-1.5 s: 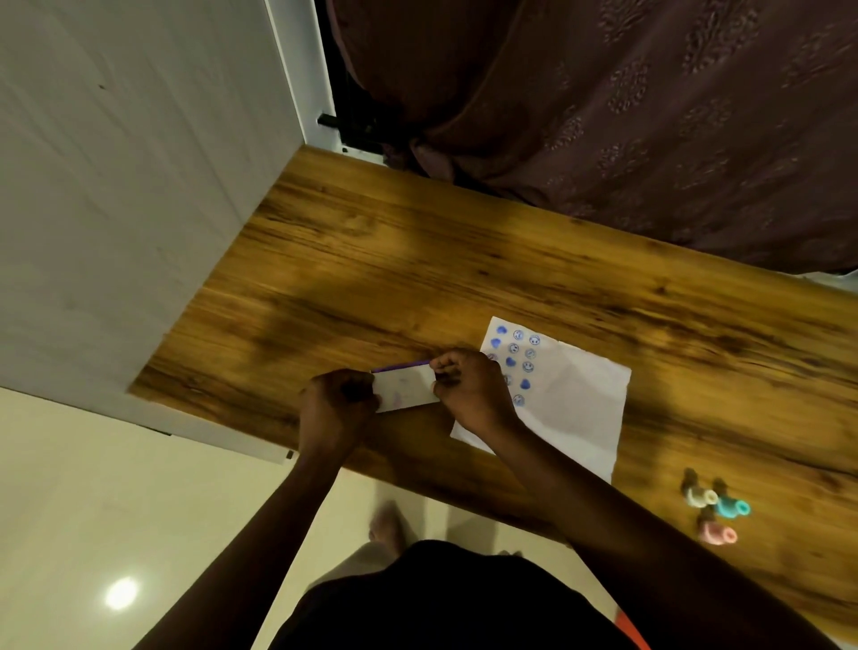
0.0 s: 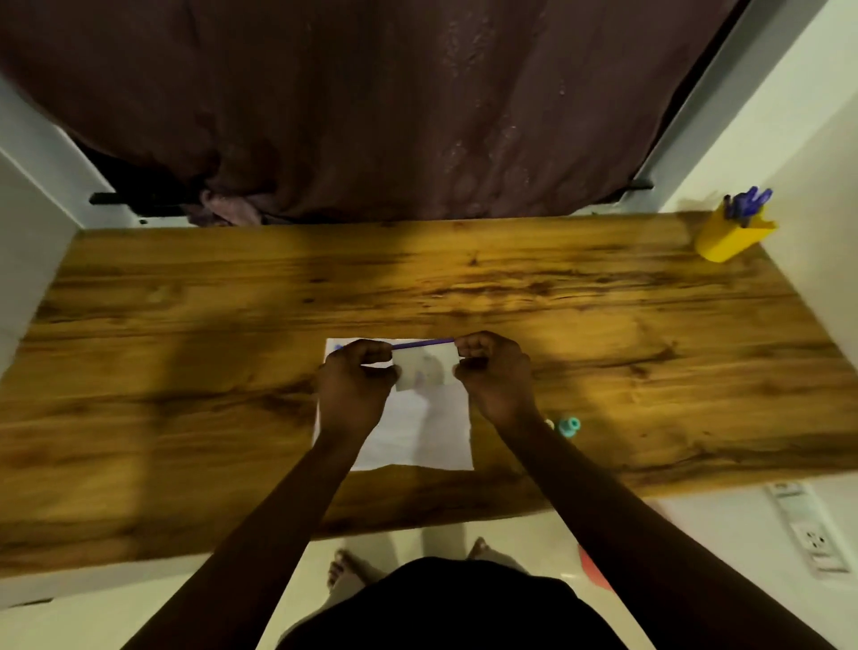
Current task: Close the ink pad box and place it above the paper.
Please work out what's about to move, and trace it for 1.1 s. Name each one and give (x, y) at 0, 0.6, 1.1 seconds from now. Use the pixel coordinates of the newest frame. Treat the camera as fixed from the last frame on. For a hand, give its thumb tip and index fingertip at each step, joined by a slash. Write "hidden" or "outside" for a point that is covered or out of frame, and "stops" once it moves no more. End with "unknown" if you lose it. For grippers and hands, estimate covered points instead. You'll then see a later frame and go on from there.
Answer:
white and purple ink pad box: (425, 365) (523, 369) (524, 373)
left hand: (396, 369)/(389, 352) (498, 367)/(496, 354) (496, 372)/(496, 360)
right hand: (462, 369)/(460, 345) (555, 378)/(550, 356) (553, 382)/(551, 360)

